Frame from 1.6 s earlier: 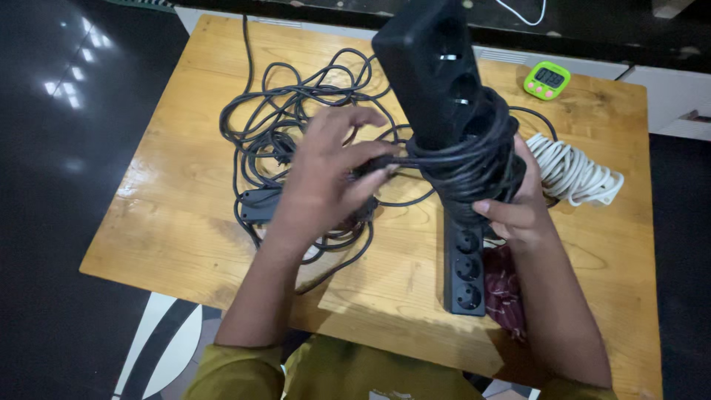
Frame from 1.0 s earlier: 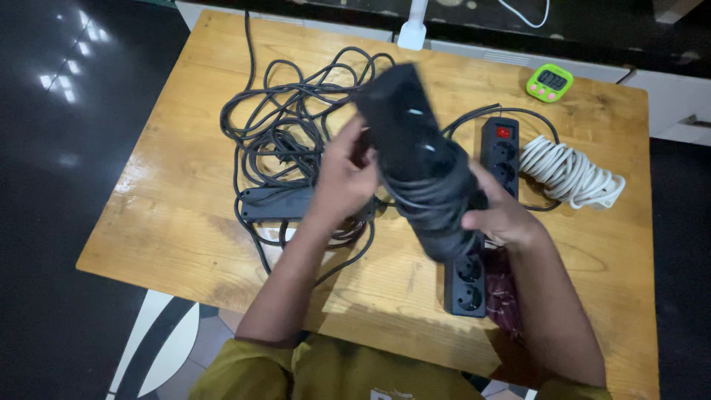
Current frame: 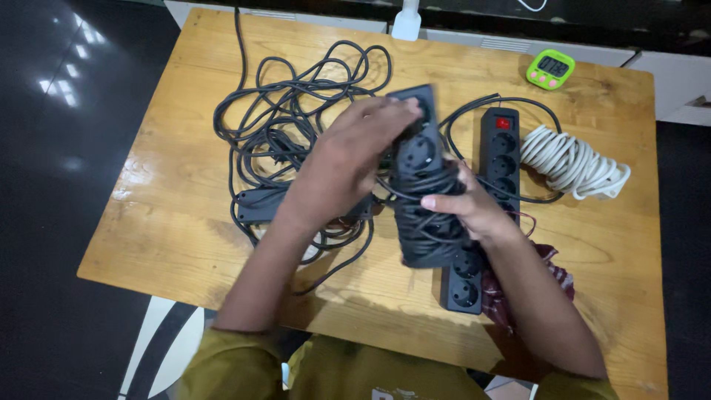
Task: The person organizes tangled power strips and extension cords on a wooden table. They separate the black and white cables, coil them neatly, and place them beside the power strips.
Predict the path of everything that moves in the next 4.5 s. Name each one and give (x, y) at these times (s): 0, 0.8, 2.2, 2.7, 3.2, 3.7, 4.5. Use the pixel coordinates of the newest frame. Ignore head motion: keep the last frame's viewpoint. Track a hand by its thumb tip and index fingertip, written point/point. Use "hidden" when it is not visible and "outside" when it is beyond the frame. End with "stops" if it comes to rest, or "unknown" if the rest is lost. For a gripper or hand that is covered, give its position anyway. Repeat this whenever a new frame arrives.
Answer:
black power strip wrapped in its cord: (424, 180) (430, 206) (430, 203) (431, 197) (421, 181) (414, 185) (407, 180)
left hand: (378, 149)/(415, 107) (365, 167)/(416, 150) (372, 189)/(429, 179) (415, 178)/(442, 163) (415, 167)/(418, 134) (411, 165)/(411, 152) (396, 150)/(397, 147)
right hand: (425, 203)/(413, 166) (445, 207)/(414, 159) (443, 198)/(412, 161) (441, 192)/(421, 153) (423, 194)/(436, 140) (424, 172)/(420, 150) (412, 180)/(428, 144)

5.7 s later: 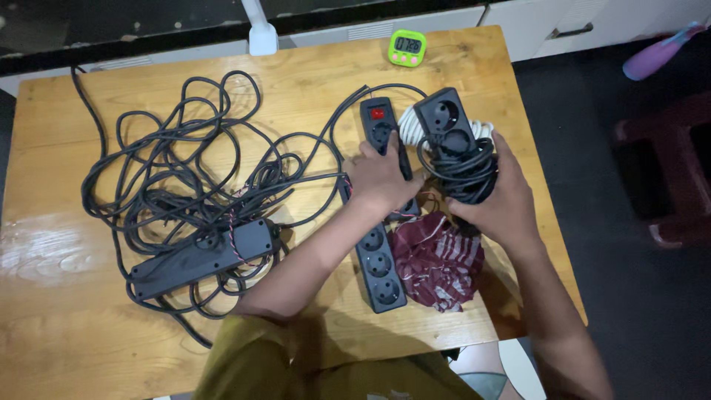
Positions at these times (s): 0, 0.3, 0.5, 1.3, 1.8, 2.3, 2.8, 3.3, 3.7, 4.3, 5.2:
black power strip wrapped in its cord: (459, 159) (468, 155) (473, 156) (467, 164) (481, 161) (502, 149) (522, 159) (525, 162) (520, 153) stops
white coiled extension cord: (416, 127) (416, 127) (416, 127) (416, 127) (434, 139) (438, 137) (505, 137) (489, 153) (474, 151) (469, 132) (428, 172)
black power strip with red switch: (389, 158) (395, 154) (382, 143) (353, 153) (354, 144) (354, 144) (354, 144) (354, 144) (354, 144) (349, 146) (274, 173)
left hand: (425, 180)/(389, 134) (420, 183)/(386, 139) (409, 162)/(372, 129) (376, 186)/(359, 136) (416, 144)/(441, 121) (428, 126)/(450, 125) (477, 135)/(518, 126) (478, 154)/(499, 152) (430, 141)/(477, 109) (369, 140)/(329, 94) (259, 146)/(256, 141)
right hand: (450, 203)/(497, 133) (454, 199)/(503, 132) (455, 198)/(511, 133) (448, 207)/(502, 142) (464, 200)/(520, 142) (482, 181)/(542, 130) (501, 177)/(556, 136) (528, 160)/(552, 134) (487, 165)/(522, 117) (426, 170)/(445, 122) (308, 263)/(303, 168)

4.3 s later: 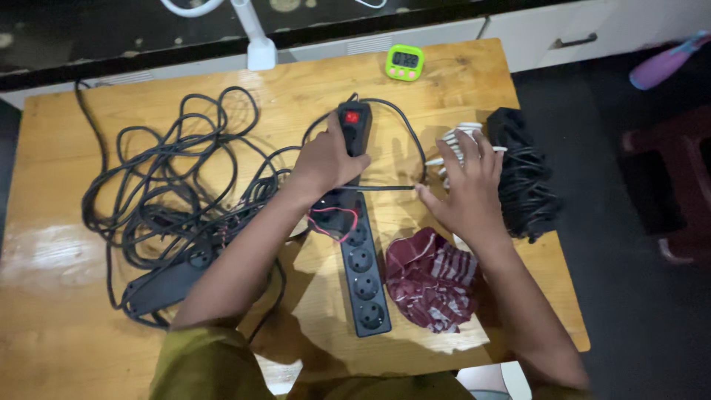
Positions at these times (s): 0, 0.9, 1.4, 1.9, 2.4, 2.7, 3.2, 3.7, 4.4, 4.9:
white coiled extension cord: (462, 156) (418, 204) stops
black power strip with red switch: (344, 164) (264, 195) (294, 197) (356, 161) (375, 111) (420, 75) (395, 98) (344, 150) (321, 136) (433, 67)
tangled black cables: (178, 191) (178, 191) (178, 191) (178, 191) (179, 198) (181, 192) (156, 203) (163, 199) (149, 193) (156, 194)
left hand: (364, 158)/(326, 112) (251, 167)/(250, 160) (295, 203)/(260, 165) (276, 204)/(229, 180) (304, 207)/(289, 212) (212, 183)/(200, 204) (200, 136)/(226, 172) (283, 146)/(284, 140) (293, 157)/(263, 99) (318, 234)/(325, 231)
right hand: (420, 190)/(440, 143) (296, 286)/(291, 191) (302, 224)/(295, 152) (358, 193)/(347, 137) (373, 153)/(395, 88) (404, 131)/(449, 70) (374, 149)/(394, 98) (343, 190)/(341, 115) (354, 170)/(360, 103) (433, 120)/(457, 84)

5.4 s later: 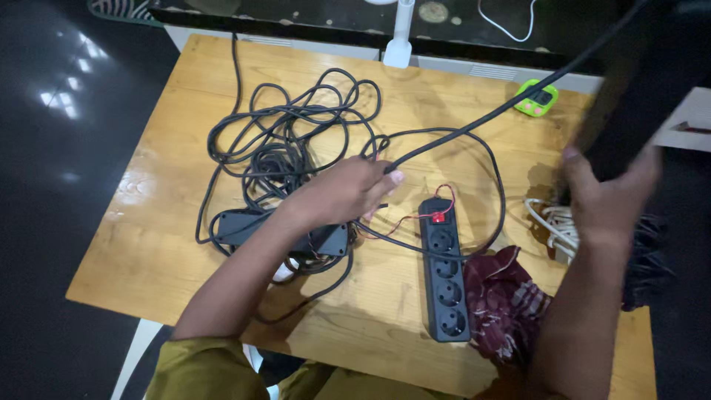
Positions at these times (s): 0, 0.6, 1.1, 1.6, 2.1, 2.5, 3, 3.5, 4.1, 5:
black power strip with red switch: (633, 100) (499, 152) (484, 144) (465, 143) (582, 151) (549, 157) (540, 159) (465, 197) (581, 182) (643, 161)
dark power strip with plain screwed back: (283, 233) (331, 262) (333, 253) (281, 238) (257, 224) (257, 225) (260, 242) (262, 245) (262, 245) (273, 241)
tangled black cables: (294, 153) (310, 172) (323, 168) (325, 162) (320, 162) (315, 170) (302, 182) (313, 184) (326, 175) (331, 187)
left hand: (402, 174)/(380, 193) (405, 40)/(424, 87) (412, 219)/(385, 139) (373, 236)/(362, 189) (326, 214)/(330, 178) (425, 212)/(424, 196) (410, 152)/(409, 170) (416, 62)/(423, 79) (406, 225)/(405, 223) (231, 97)/(257, 120)
right hand: (564, 158)/(617, 127) (463, 228)/(437, 177) (446, 212)/(430, 171) (432, 212)/(414, 166) (541, 197)/(532, 162) (505, 216)/(492, 176) (490, 218)/(473, 172) (429, 264)/(414, 217) (547, 229)/(524, 185) (587, 193)/(667, 167)

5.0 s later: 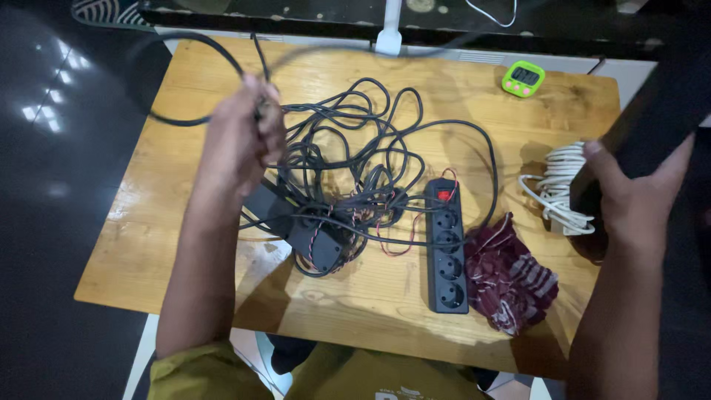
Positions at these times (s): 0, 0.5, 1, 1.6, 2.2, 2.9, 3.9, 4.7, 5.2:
black power strip with red switch: (650, 122) (638, 145) (483, 126) (598, 97) (553, 113) (523, 125) (462, 173) (492, 128) (575, 138)
dark power strip with plain screwed back: (291, 222) (303, 228) (304, 223) (311, 215) (308, 221) (327, 225) (330, 223) (314, 232) (317, 225)
tangled black cables: (344, 167) (346, 162) (338, 166) (343, 149) (322, 154) (329, 165) (368, 174) (360, 174) (333, 158)
left hand: (246, 79)/(272, 101) (303, 138)/(315, 156) (381, 22)/(399, 26) (418, 187)/(414, 184) (416, 97)/(428, 113) (421, 96)/(438, 101) (371, 29)/(398, 50) (331, 51)/(392, 47) (428, 146)/(425, 154)
right hand: (595, 159)/(674, 126) (610, 161)/(647, 153) (461, 196)/(408, 147) (590, 145)/(529, 109) (511, 191)/(473, 131) (506, 196)/(471, 138) (435, 236)/(424, 190) (464, 197)/(431, 153) (592, 158)/(553, 86)

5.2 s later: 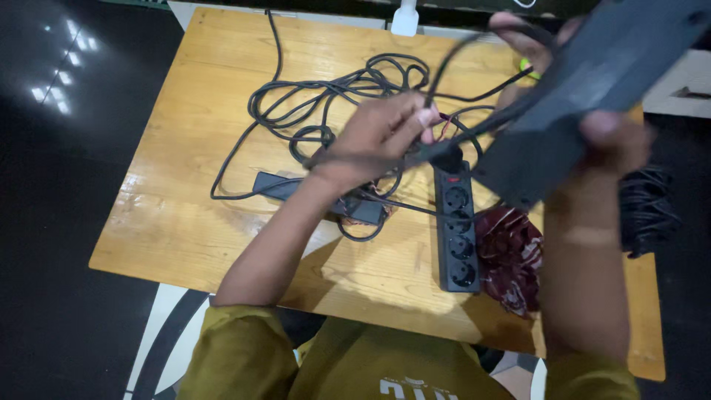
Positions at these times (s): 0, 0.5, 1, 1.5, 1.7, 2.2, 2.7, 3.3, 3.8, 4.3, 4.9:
black power strip with red switch: (583, 106) (492, 133) (494, 135) (535, 124) (518, 93) (517, 70) (471, 91) (493, 100) (474, 119) (536, 69) (502, 108)
dark power strip with plain screwed back: (320, 198) (325, 197) (321, 201) (317, 174) stops
tangled black cables: (339, 122) (382, 151) (369, 141) (350, 127) (350, 127) (354, 84) (346, 87) (344, 105) (347, 129) (348, 122) (357, 122)
left hand: (434, 120)/(430, 128) (440, 19)/(449, 35) (337, 54)/(349, 57) (382, 141)/(373, 70) (471, 148)/(484, 88) (437, 110)/(427, 101) (440, 98)/(434, 85) (416, 143)/(416, 131) (400, 55)/(395, 51) (440, 118)/(423, 135) (419, 50)/(414, 37)
right hand: (599, 124)/(564, 53) (450, 200)/(441, 156) (461, 194)/(461, 149) (552, 165)/(565, 84) (527, 137)/(558, 52) (535, 99)/(550, 42) (456, 134)/(493, 76) (484, 127)/(483, 71) (454, 137)/(458, 84) (532, 97)/(570, 45) (482, 115)/(470, 88)

